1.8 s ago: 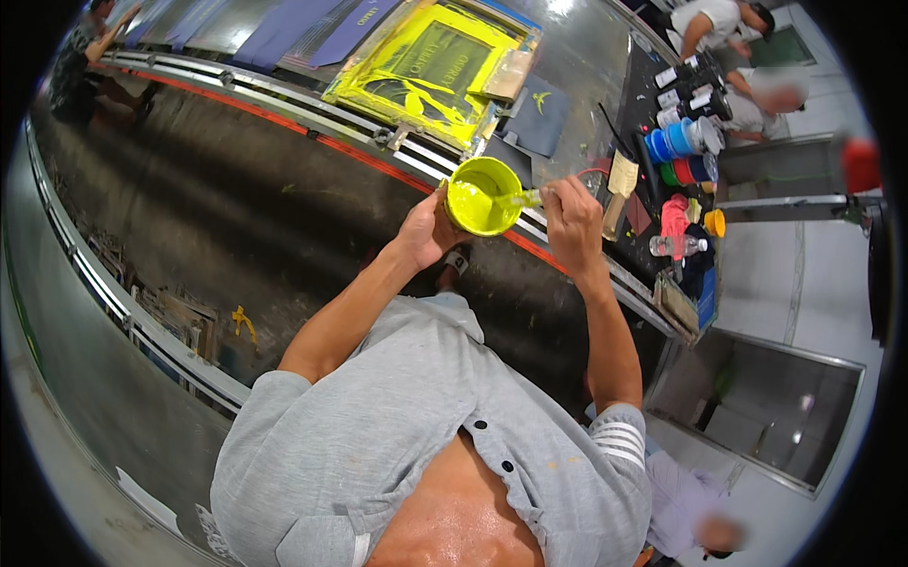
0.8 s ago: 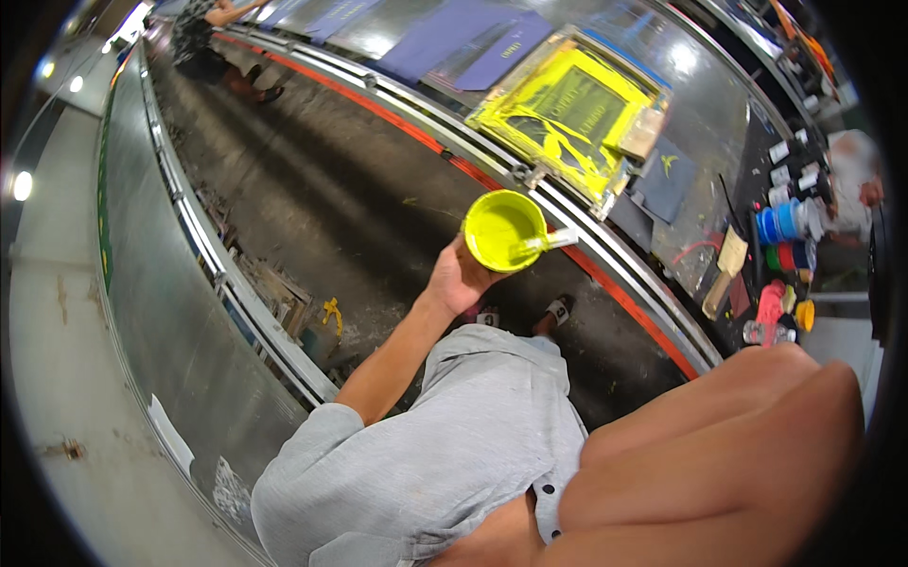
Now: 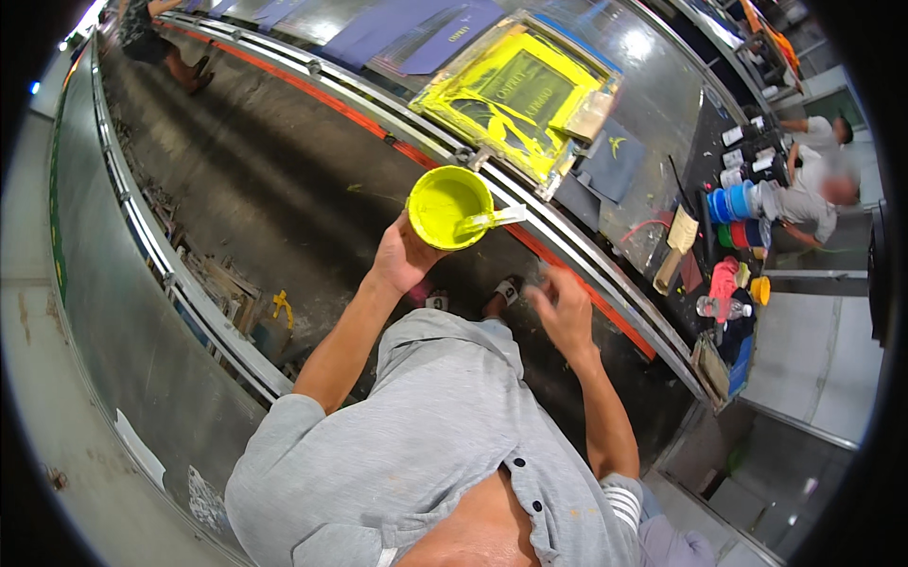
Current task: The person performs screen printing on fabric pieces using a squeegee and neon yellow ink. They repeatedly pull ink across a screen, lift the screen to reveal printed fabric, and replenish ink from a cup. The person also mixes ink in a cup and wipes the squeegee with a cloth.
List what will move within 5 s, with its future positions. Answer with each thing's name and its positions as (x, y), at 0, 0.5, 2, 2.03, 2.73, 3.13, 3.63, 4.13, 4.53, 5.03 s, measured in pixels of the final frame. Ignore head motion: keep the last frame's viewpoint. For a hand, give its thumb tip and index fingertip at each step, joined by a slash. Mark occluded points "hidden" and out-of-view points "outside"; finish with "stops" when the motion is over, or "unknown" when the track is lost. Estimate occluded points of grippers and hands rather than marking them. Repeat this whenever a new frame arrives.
cup of neon yellow ink: (450, 208) (484, 224) hidden hidden (468, 227) (464, 232) (459, 227) (448, 229) (442, 230) (440, 229)
ink-coated stirring spatula: (492, 220) (495, 214) (487, 227) (488, 221) (489, 215) (484, 237) (480, 230) (461, 206) (458, 217) (440, 221)
left hand: (413, 206)/(440, 197) (443, 214)/(474, 207) unknown
right hand: (532, 295)/(540, 279) (519, 211)/(519, 201) (516, 213)/(513, 213) (515, 209)/(512, 210) (518, 202)/(516, 203) (503, 221)/(503, 222) (501, 212)/(501, 210) (481, 202)/(480, 198) (481, 206)/(481, 202) (466, 211)/(465, 210)

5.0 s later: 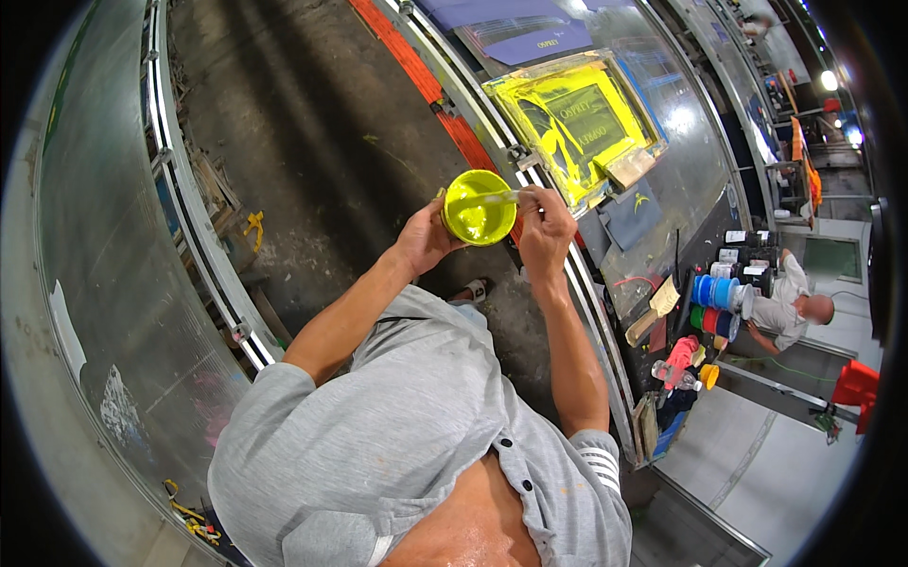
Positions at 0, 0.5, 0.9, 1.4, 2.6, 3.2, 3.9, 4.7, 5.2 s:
cup of neon yellow ink: (480, 207) (477, 200) (487, 215) (474, 203) (475, 190) (467, 165) (508, 164) (545, 215) (576, 242)
ink-coated stirring spatula: (497, 198) (504, 189) (511, 228) (511, 206) (488, 181) (505, 175) (552, 167) (579, 236) (598, 257)
left hand: (443, 191)/(471, 192) (437, 182)/(466, 185) (455, 201)/(480, 200) (435, 186)/(469, 188) (436, 175)/(469, 175) (425, 152)/(458, 151) (470, 147)/(501, 147) (517, 189)/(542, 196) (556, 214)/(573, 224)
right hand: (525, 199)/(524, 198) (535, 188)/(529, 190) (531, 217)/(530, 216) (537, 198)/(537, 196) (525, 174)/(525, 169) (532, 159)/(527, 157) (587, 150)/(586, 147) (610, 230)/(610, 230) (622, 258)/(619, 256)

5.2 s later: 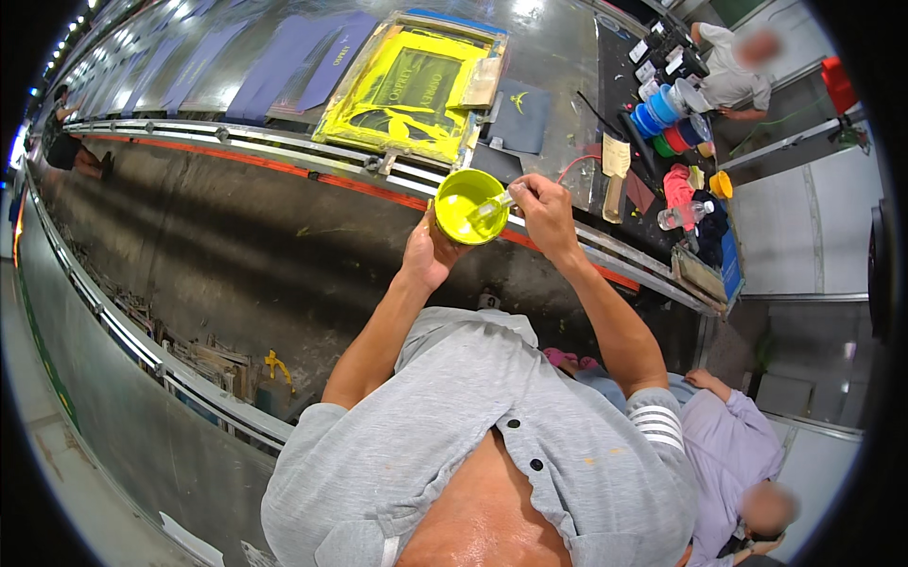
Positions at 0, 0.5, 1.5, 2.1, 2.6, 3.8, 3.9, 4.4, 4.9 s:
cup of neon yellow ink: (471, 207) (530, 211) (550, 209) (533, 214) (520, 209) (531, 210) (530, 209) (531, 206) (538, 190)
ink-coated stirring spatula: (495, 206) (563, 202) (573, 195) (558, 191) (559, 195) (569, 209) (554, 214) (568, 189) (607, 166)
left hand: (432, 202)/(457, 194) (498, 203)/(523, 198) (518, 196)/(539, 196) (499, 202)/(521, 199) (485, 200)/(508, 198) (497, 201)/(519, 197) (498, 200)/(521, 198) (497, 197)/(520, 194) (506, 184)/(526, 180)
right hand: (518, 186)/(515, 187) (577, 191)/(577, 188) (602, 193)/(598, 193) (580, 190)/(579, 187) (581, 189)/(580, 185) (589, 197)/(587, 197) (578, 200)/(573, 201) (589, 190)/(588, 188) (647, 162)/(640, 160)

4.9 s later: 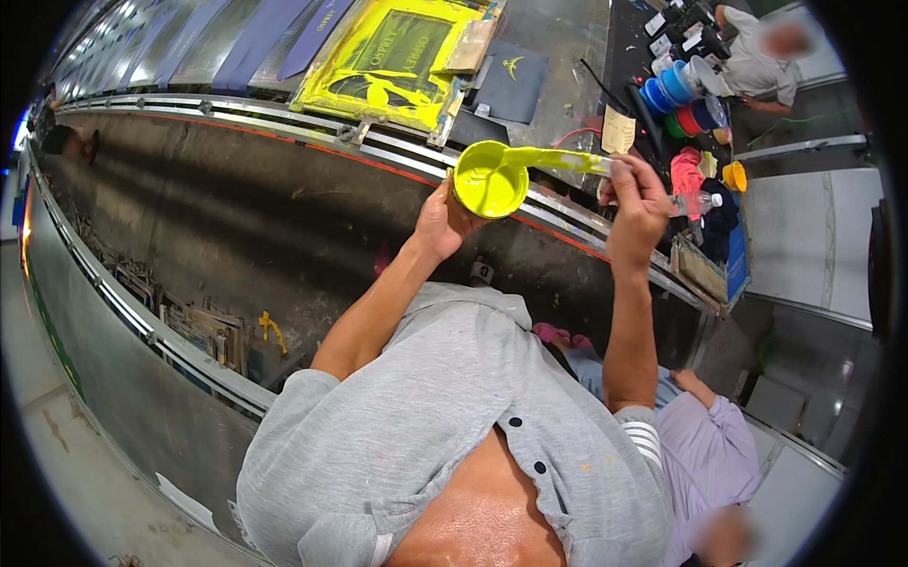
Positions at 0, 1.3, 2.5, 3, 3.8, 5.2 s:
cup of neon yellow ink: (490, 180) (547, 191) (591, 183) (599, 187) (618, 171) (535, 192)
ink-coated stirring spatula: (563, 162) (577, 194) (610, 208) (623, 216) (631, 196) (567, 207)
clear plastic bottle with white cap: (692, 204) (692, 204) (646, 275) (626, 265) (658, 241) (693, 227)
left hand: (450, 172)/(477, 167) (514, 178)/(542, 178) (566, 169)/(582, 169) (577, 173)/(593, 176) (602, 158)/(619, 159) (504, 170)/(530, 177)
right hand: (619, 163)/(610, 158) (601, 194)/(595, 195) (659, 241)/(642, 246) (646, 228)/(630, 235) (689, 240)/(693, 215) (577, 209)/(579, 206)

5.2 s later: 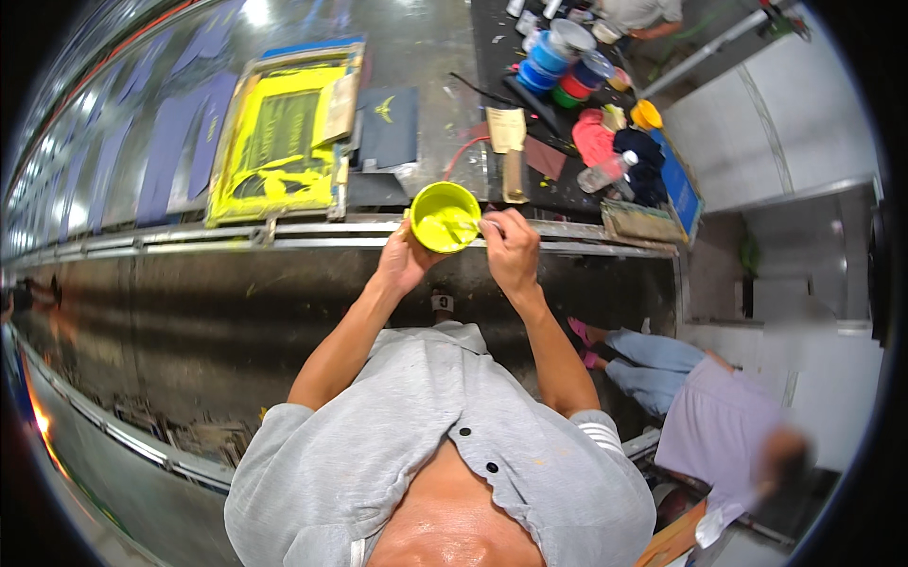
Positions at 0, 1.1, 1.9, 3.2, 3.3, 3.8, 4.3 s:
cup of neon yellow ink: (444, 218) (470, 234) (438, 262) (421, 237) (422, 239) (421, 235) (418, 229)
ink-coated stirring spatula: (472, 224) (505, 232) (473, 240) (434, 239) (432, 248) (437, 247) (429, 244)
left hand: (408, 212)/(435, 206) (429, 232)/(454, 219) (400, 252)/(419, 241) (383, 241)/(405, 228) (384, 242)/(406, 229) (384, 238)/(407, 226) (380, 232)/(404, 220)
right hand: (482, 222)/(483, 218) (531, 219)/(526, 220) (494, 224)/(488, 221) (444, 226)/(443, 225) (442, 234)/(440, 233) (448, 232)/(447, 232) (438, 230)/(435, 231)

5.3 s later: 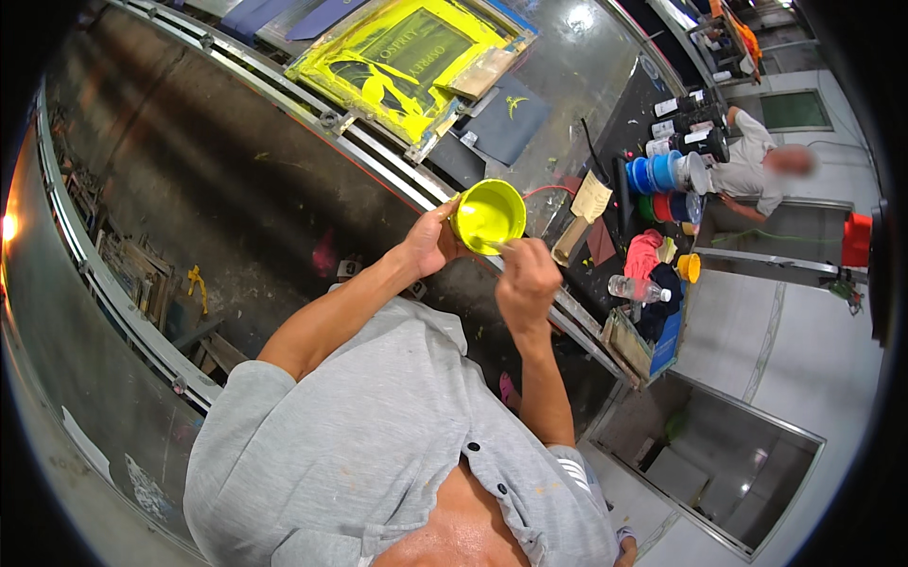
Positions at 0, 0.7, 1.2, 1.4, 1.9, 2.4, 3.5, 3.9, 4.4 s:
cup of neon yellow ink: (490, 217) (478, 213) (471, 210) (485, 212) (496, 184) (495, 167) (502, 168) (486, 155) (376, 52)
ink-coated stirring spatula: (495, 247) (507, 191) (493, 238) (530, 222) (535, 186) (514, 160) (549, 178) (503, 170) (407, 24)
left hand: (455, 194)/(482, 201) (444, 192)/(471, 196) (439, 192)/(467, 194) (451, 196)/(479, 196) (464, 167)/(492, 170) (483, 136)/(498, 148) (486, 132)/(508, 158) (469, 120)/(495, 142) (352, 32)/(383, 47)
right hand: (514, 247)/(512, 248) (529, 209)/(526, 205) (511, 233)/(512, 231) (540, 228)/(539, 227) (549, 203)/(552, 201) (534, 176)/(534, 176) (559, 193)/(557, 192) (531, 177)/(528, 178) (431, 37)/(433, 40)

